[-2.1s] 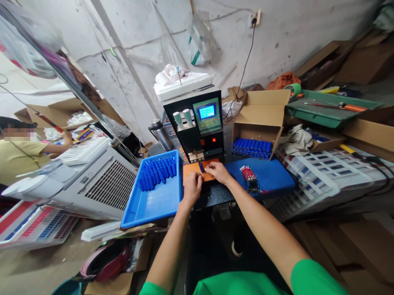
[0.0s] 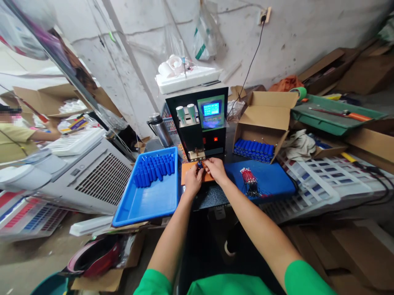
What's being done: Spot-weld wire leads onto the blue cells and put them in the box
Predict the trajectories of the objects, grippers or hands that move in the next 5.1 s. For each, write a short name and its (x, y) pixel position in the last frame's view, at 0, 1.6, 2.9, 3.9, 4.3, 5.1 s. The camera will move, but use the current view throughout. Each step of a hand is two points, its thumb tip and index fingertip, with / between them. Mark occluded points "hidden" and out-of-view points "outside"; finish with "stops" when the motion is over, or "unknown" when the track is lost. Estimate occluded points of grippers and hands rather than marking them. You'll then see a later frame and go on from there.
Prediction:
blue cylindrical cell: (199, 166) (200, 166) (270, 146) (267, 145) (268, 144) hidden
right hand: (203, 160)/(205, 165) (203, 160)/(202, 166) (268, 148)/(270, 144) (266, 148)/(273, 138) (267, 149)/(273, 138) (246, 163)/(249, 163)

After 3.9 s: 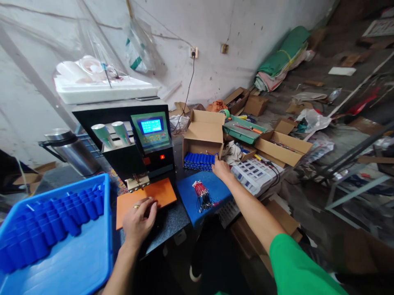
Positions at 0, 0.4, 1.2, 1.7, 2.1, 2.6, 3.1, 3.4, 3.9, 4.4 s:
red and black wire lead: hidden hidden (198, 182) (205, 171) (198, 180) (175, 215) (171, 217) (165, 217) (169, 222) (175, 220)
left hand: (156, 203)/(155, 200) (156, 203)/(155, 200) (156, 204)/(155, 201) (156, 203)/(155, 201) (170, 207)/(169, 200) (178, 218)/(177, 214) (170, 220)/(169, 221) (164, 221)/(165, 223) (123, 230)/(122, 233) (81, 235)/(75, 242)
right hand: (213, 164)/(217, 154) (214, 164)/(216, 153) (200, 180)/(202, 180) (204, 165)/(208, 170) (198, 168)/(201, 174) (177, 194)/(181, 200) (175, 199)/(175, 203) (163, 219)/(165, 219) (167, 221)/(170, 222) (170, 219)/(173, 222)

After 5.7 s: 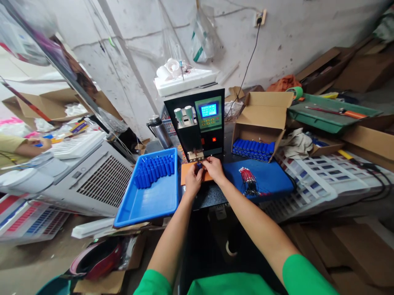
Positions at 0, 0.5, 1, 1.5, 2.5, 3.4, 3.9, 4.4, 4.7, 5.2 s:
red and black wire lead: (203, 161) (203, 161) (203, 161) (204, 162) (205, 170) (206, 174) (204, 181) (206, 169) stops
blue cylindrical cell: (199, 166) (199, 166) (199, 166) (199, 167) (200, 173) (200, 176) (201, 177) (200, 168) (198, 168) (196, 169)
left hand: (202, 169)/(202, 165) (202, 168)/(202, 165) (202, 168)/(202, 165) (202, 168)/(202, 165) (204, 184)/(203, 182) (207, 187)/(208, 189) (206, 183)/(208, 184) (199, 178)/(199, 174) (205, 177)/(206, 169) (201, 169)/(200, 166)
right hand: (203, 161)/(202, 163) (202, 161)/(202, 163) (202, 161)/(202, 163) (203, 162)/(203, 165) (203, 171)/(209, 176) (204, 174)/(210, 177) (202, 182)/(206, 183) (205, 167)/(208, 171) (207, 165)/(209, 169) (207, 162)/(210, 167)

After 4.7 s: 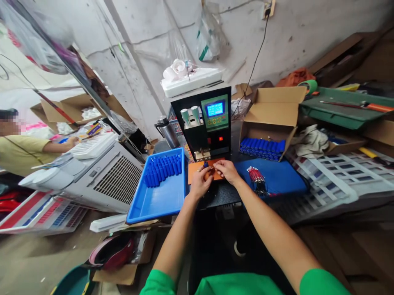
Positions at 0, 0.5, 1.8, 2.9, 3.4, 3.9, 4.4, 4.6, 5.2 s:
left hand: (211, 176)/(212, 167) (208, 167)/(207, 164) stops
right hand: (214, 164)/(216, 168) (213, 161)/(217, 166) (211, 158)/(213, 163) (208, 160)/(208, 163) (208, 160)/(208, 162) (208, 159)/(209, 163) (212, 168)/(213, 169) (211, 169)/(211, 169) (206, 169)/(207, 171)

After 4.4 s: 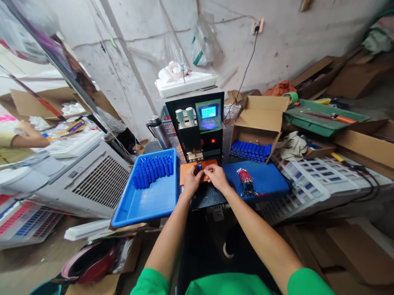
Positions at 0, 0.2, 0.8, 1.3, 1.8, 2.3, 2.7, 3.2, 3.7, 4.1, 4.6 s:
blue cylindrical cell: (199, 169) (200, 169) (202, 170) (234, 152) (264, 143) (261, 143) (262, 143) (257, 144) hidden hidden hidden
red and black wire lead: hidden hidden hidden hidden hidden hidden hidden hidden (239, 168) (239, 169) (248, 154)
right hand: (204, 170)/(205, 170) (203, 171)/(203, 170) (199, 170)/(199, 173) (238, 154)/(237, 149) (262, 148)/(262, 143) (261, 148)/(261, 139) (265, 147)/(259, 142) (258, 148)/(255, 143) (240, 165)/(238, 167) (239, 165)/(240, 167) (246, 147)/(251, 150)

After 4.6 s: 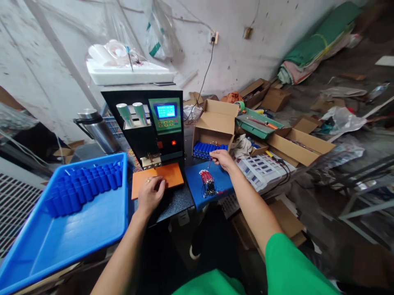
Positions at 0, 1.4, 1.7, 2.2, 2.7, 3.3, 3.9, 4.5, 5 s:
red and black wire lead: (209, 160) (153, 208) (161, 191) (164, 187) (169, 180) (167, 176) (161, 173) stops
blue cylindrical cell: hidden hidden (66, 215) (72, 217) (147, 183) (155, 180) stops
left hand: (164, 181)/(163, 180) (147, 211)/(149, 210) (76, 221)/(73, 204) (78, 221)/(77, 214) (154, 184)/(151, 178) (161, 180)/(160, 180) stops
right hand: (207, 153)/(211, 155) (153, 205)/(157, 207) (161, 188)/(166, 190) (162, 186)/(166, 188) (168, 176)/(170, 179) (166, 172)/(168, 176) (159, 172)/(160, 175) stops

